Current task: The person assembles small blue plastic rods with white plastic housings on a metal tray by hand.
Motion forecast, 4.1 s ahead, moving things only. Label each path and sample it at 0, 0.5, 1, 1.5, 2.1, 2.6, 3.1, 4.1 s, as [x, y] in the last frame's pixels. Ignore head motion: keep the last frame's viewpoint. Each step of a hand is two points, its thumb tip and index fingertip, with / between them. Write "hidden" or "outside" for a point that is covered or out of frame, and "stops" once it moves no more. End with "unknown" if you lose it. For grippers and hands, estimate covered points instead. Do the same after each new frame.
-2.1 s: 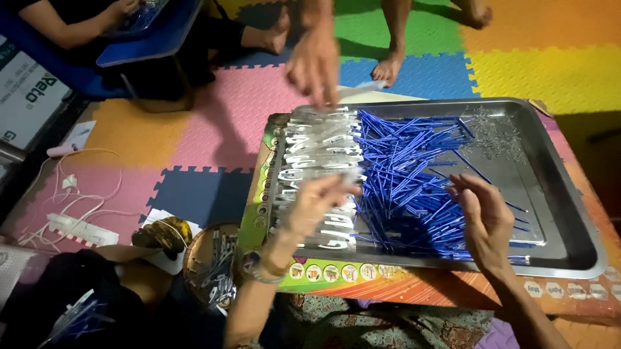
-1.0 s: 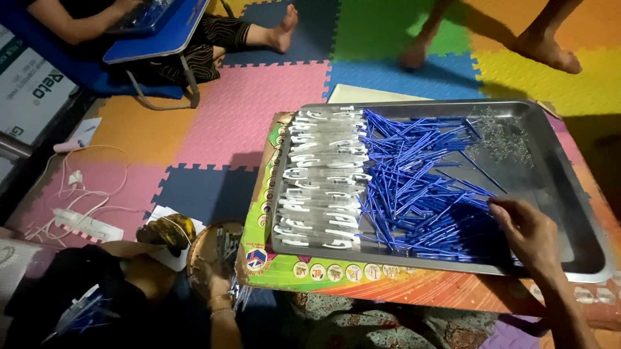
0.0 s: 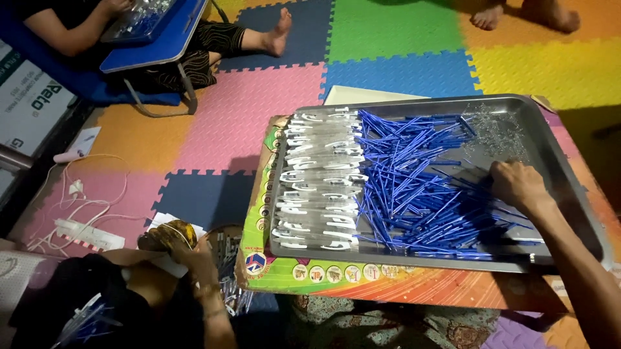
thin blue rod: [490, 155] [507, 142] [512, 139] [544, 142] [519, 150] [489, 158] [346, 130] [309, 133]
left hand: [204, 234]/[187, 238] [435, 172]/[439, 169] [459, 161]/[466, 149] [467, 158]/[472, 160] [460, 176]/[467, 167] [450, 177]/[457, 164] [358, 157]/[352, 142] [334, 147]/[331, 139]
right hand: [496, 176]/[499, 182] [497, 162]/[499, 161] [500, 157]/[504, 159] [522, 150]/[528, 151] [490, 164]/[499, 163] [465, 172]/[470, 169] [374, 189]/[371, 183] [412, 210]/[408, 203]

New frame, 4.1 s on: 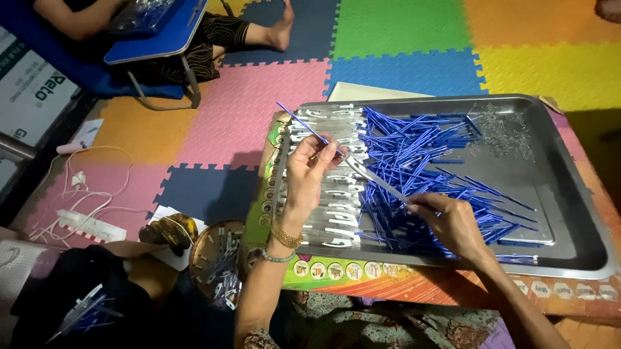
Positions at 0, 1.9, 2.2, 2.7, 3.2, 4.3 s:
clear pen housing with white clip: [376, 179] [390, 182] [391, 183] [386, 180] [388, 182] [379, 180]
left hand: [335, 145]/[333, 137] [397, 172]/[378, 125] [401, 176]/[402, 148] [389, 167]/[395, 144] [393, 168]/[397, 146] [405, 186]/[406, 172]
right hand: [413, 210]/[409, 203] [590, 191]/[605, 156] [484, 153]/[481, 156] [464, 150]/[465, 149] [445, 157]/[446, 150] [440, 177]/[437, 175]

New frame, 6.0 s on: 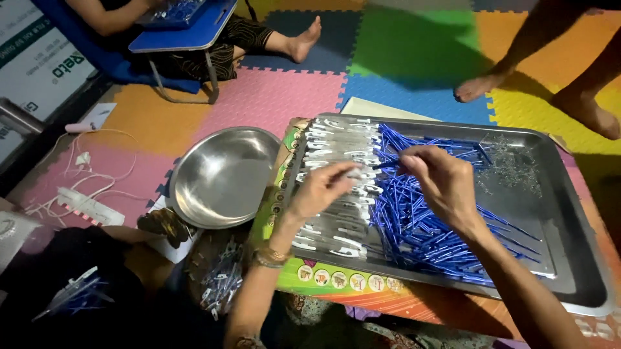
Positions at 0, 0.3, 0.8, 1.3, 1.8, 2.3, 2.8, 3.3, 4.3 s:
clear pen housing with white clip: [347, 175] [367, 186] [387, 191] [394, 194] [395, 190] [399, 198] [399, 203] [406, 206] [400, 215]
short dark blue plunger: [387, 165] [402, 178] [409, 185] [413, 188] hidden hidden hidden hidden hidden
left hand: [352, 185]/[360, 166] [381, 192]/[387, 174] [395, 199]/[401, 184] [400, 203]/[406, 187] [405, 198]/[405, 183] [394, 211]/[401, 193] [395, 217]/[401, 203] [403, 217]/[410, 203] [388, 224]/[397, 216]
right hand: [401, 158]/[397, 157] [416, 173]/[412, 170] [424, 182]/[419, 178] [422, 188]/[416, 185] [415, 193]/[415, 183] [419, 196]/[421, 189] [422, 198]/[421, 195] [431, 199]/[429, 198] [423, 206]/[422, 204]

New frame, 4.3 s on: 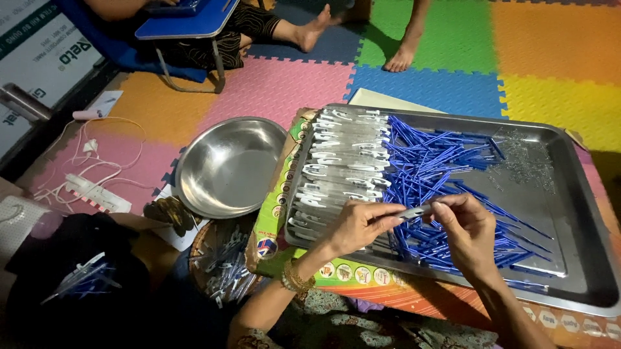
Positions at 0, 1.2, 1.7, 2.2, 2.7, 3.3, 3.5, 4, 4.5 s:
clear pen housing with white clip: [409, 213] [432, 219] [416, 215] [411, 215] [417, 221] [419, 219] [425, 220] [342, 178] [237, 208]
left hand: [397, 222]/[406, 213] [227, 203]/[216, 197] [413, 226]/[421, 208] [410, 226]/[419, 211] [422, 231]/[434, 215] [426, 230]/[433, 212] [422, 224]/[434, 216] [346, 176]/[359, 178] [235, 195]/[234, 197]
right hand: [434, 204]/[432, 202] [488, 215]/[485, 214] [460, 212]/[453, 206] [461, 210]/[457, 206] [443, 220]/[440, 216] [446, 221]/[444, 211] [458, 215]/[450, 204] [460, 228]/[453, 207] [259, 298]/[252, 293]

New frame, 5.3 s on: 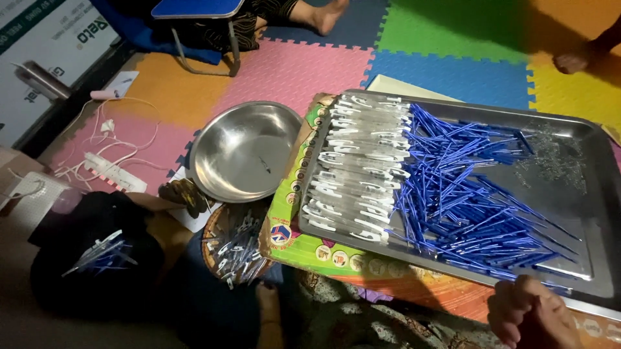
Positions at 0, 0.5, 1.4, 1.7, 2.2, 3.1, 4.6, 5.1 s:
round woven basket: [240, 241] [237, 243] [234, 255] [223, 252] [196, 251] [173, 140] [242, 265] [242, 265]
thin blue rod: hidden hidden hidden hidden hidden hidden [443, 209] [419, 177]
left hand: [224, 297]/[222, 309] [257, 261]/[260, 264] [266, 280]/[262, 277] [255, 282]/[251, 277] [223, 282]/[223, 277] [200, 183]/[191, 177] [448, 202]/[449, 205] [428, 174]/[434, 169]
right hand: [532, 300]/[523, 316] [536, 281]/[532, 296] [547, 268]/[538, 278] [537, 275]/[532, 289] [528, 272]/[516, 277] [521, 256]/[511, 271] [476, 219]/[470, 210] [520, 199]/[520, 197]

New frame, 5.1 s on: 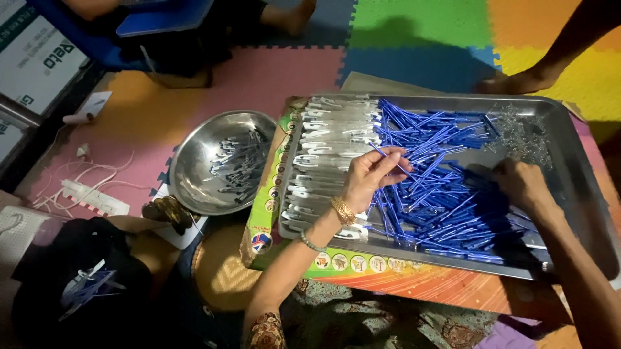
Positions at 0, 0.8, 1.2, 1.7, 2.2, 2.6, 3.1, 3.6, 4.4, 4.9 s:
thin blue rod: [392, 162] [398, 163] [397, 164] [407, 174] [437, 194] [439, 195] [437, 193] [429, 200] [489, 197] [486, 205]
clear pen housing with white clip: hidden hidden hidden hidden hidden hidden hidden hidden [386, 179] [402, 183]
left hand: [399, 159]/[405, 153] [395, 147]/[403, 142] [395, 149]/[404, 143] [416, 168]/[426, 166] [349, 184]/[352, 173] [351, 180]/[352, 172] [349, 187]/[350, 182] [349, 193]/[347, 188] [348, 160]/[340, 152] [370, 172]/[365, 168]
right hand: [495, 173]/[496, 172] [433, 202]/[429, 194] [436, 204]/[430, 196] [420, 205]/[417, 198] [429, 205]/[429, 198] [434, 204]/[433, 199] [429, 202]/[429, 201] [428, 202]/[424, 198] [433, 195]/[436, 193] [442, 202]/[445, 175]

